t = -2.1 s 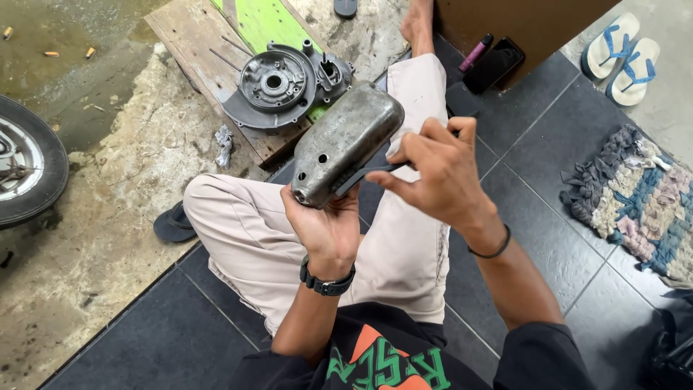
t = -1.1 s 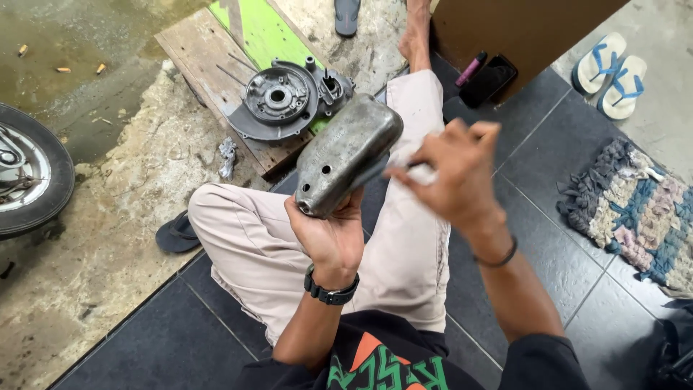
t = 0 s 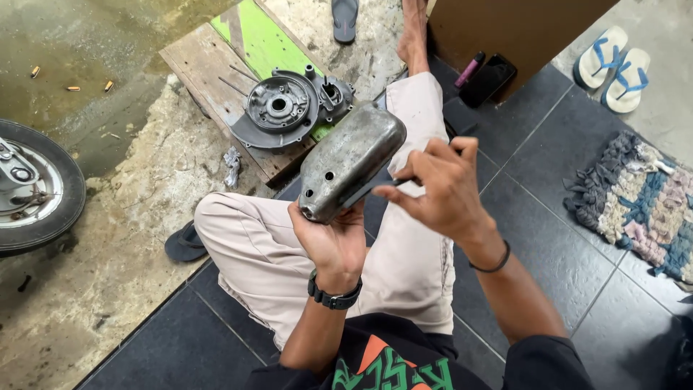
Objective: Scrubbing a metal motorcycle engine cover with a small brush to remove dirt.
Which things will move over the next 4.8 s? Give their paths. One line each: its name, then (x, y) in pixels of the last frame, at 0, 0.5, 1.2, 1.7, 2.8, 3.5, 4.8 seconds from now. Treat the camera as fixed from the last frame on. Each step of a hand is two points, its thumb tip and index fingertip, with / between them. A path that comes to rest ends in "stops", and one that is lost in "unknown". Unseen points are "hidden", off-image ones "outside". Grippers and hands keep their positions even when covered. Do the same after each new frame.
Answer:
small black brush: (396, 182) (431, 149) (422, 159) (399, 186) (427, 153) (412, 166) (405, 182)
right hand: (370, 189)/(399, 177) (406, 153)/(438, 146) (397, 164)/(429, 156) (373, 193)/(403, 181) (402, 158)/(434, 152) (388, 171)/(416, 163) (381, 189)/(411, 178)

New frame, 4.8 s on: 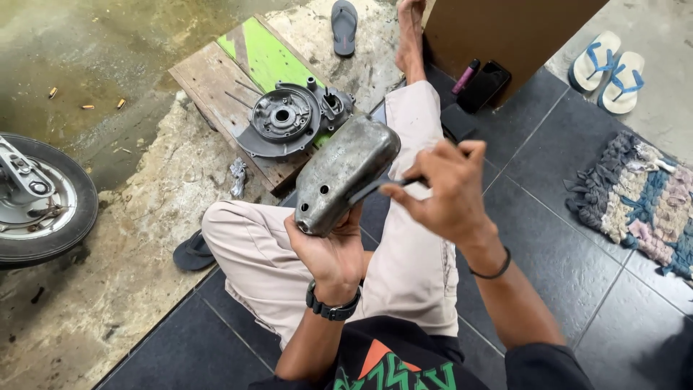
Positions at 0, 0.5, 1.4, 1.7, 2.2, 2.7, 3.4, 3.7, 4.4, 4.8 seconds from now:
small black brush: (401, 182) (435, 151) (433, 160) (433, 160) (415, 179) (418, 171) (418, 173) (421, 172) (420, 180) (411, 184)
right hand: (377, 189)/(407, 178) (411, 155)/(442, 151) (408, 165)/(439, 158) (408, 166)/(442, 157) (389, 186)/(423, 175) (395, 174)/(427, 168) (393, 179)/(425, 168) (396, 174)/(427, 167) (394, 184)/(427, 175) (388, 190)/(419, 178)

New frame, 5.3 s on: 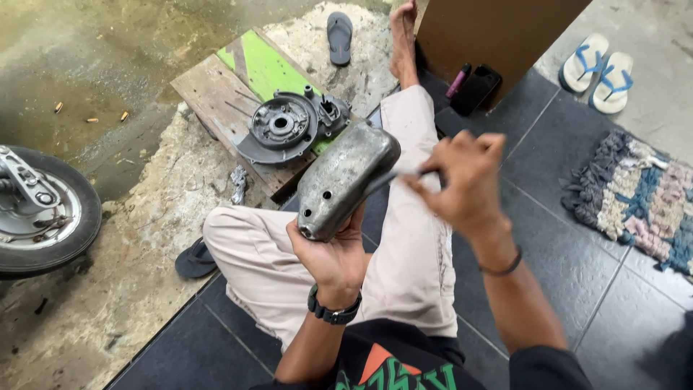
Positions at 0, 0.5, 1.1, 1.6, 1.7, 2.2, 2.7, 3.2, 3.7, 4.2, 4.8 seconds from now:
small black brush: (415, 172) (434, 160) (429, 166) (408, 188) (419, 173) (404, 188) (409, 181) (427, 161) (410, 181) (407, 182) (425, 164)
right hand: (392, 177)/(421, 172) (408, 168)/(441, 159) (404, 172)/(436, 162) (382, 193)/(413, 182) (394, 179)/(426, 170) (381, 193)/(411, 184) (386, 187)/(416, 179) (402, 164)/(433, 158) (389, 185)/(416, 175) (385, 188)/(414, 180) (400, 169)/(429, 161)

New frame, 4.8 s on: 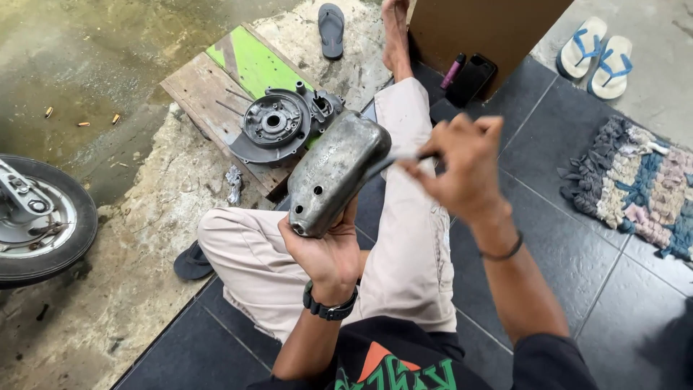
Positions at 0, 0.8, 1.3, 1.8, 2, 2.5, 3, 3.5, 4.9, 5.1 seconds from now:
gray metal engine cover: (338, 171) (343, 155) (336, 144) (340, 133) (335, 136) (335, 134) (337, 128) (339, 130) (345, 138) (346, 138)
small black brush: (416, 157) (394, 161) (417, 118) (390, 132) (393, 122) (410, 105) (388, 128) (406, 114) (397, 130) (399, 135)
left hand: (286, 205)/(311, 199) (289, 191)/(311, 184) (287, 175)/(310, 168) (291, 164)/(311, 162) (289, 164)/(309, 157) (288, 161)/(310, 156) (287, 155)/(307, 148) (290, 156)/(313, 150) (297, 164)/(318, 156) (300, 166)/(319, 159)
right hand: (391, 163)/(420, 154) (370, 170)/(400, 158) (394, 124)/(424, 119) (368, 139)/(395, 131) (372, 128)/(399, 123) (388, 110)/(417, 105) (366, 135)/(395, 127) (385, 116)/(414, 114) (374, 137)/(401, 130) (375, 142)/(404, 136)

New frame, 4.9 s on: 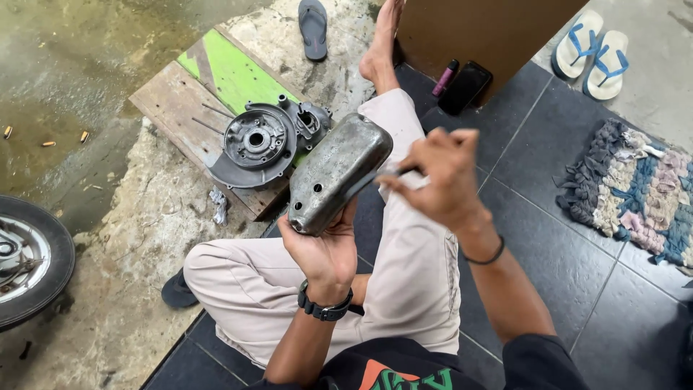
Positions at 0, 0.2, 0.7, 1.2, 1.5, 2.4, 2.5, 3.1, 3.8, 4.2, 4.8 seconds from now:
small black brush: (396, 171) (399, 178) (420, 160) (388, 187) (393, 178) (410, 152) (388, 178) (387, 183) (401, 169) (418, 155) (419, 153)
right hand: (371, 181)/(400, 169) (373, 188)/(404, 176) (393, 166)/(426, 157) (366, 194)/(397, 182) (370, 187)/(401, 175) (383, 169)/(414, 157) (364, 190)/(394, 176) (367, 191)/(398, 179) (376, 181)/(405, 167) (392, 161)/(424, 153) (392, 161)/(426, 153)

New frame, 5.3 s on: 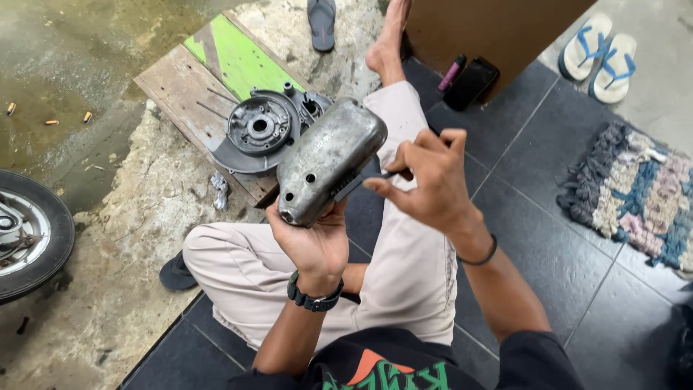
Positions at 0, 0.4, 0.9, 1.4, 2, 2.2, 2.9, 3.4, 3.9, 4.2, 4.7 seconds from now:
gray metal engine cover: (330, 160) (327, 162) (324, 165) (322, 164) (328, 153) (338, 152) (351, 159) (347, 166) (331, 152) (329, 154) (337, 136)
small black brush: (383, 175) (399, 155) (391, 162) (411, 146) (404, 144) (394, 149) (400, 134) (376, 142) (352, 144) (340, 131) (375, 142)
left hand: (272, 190)/(298, 189) (271, 192)/(297, 183) (269, 196)/(294, 186) (267, 193)/(295, 191) (279, 186)/(299, 176) (281, 179)/(307, 169) (353, 214)/(297, 144) (299, 147)/(336, 136) (269, 136)/(324, 126) (301, 152)/(320, 134) (319, 184)/(306, 144)
right hand: (359, 183)/(391, 173) (374, 164)/(403, 155) (368, 170)/(397, 164) (386, 152)/(417, 147) (402, 145)/(390, 154) (370, 152)/(372, 160) (379, 129)/(386, 155) (356, 135)/(367, 169) (346, 147)/(335, 145) (340, 136)/(326, 128) (371, 140)/(359, 144)

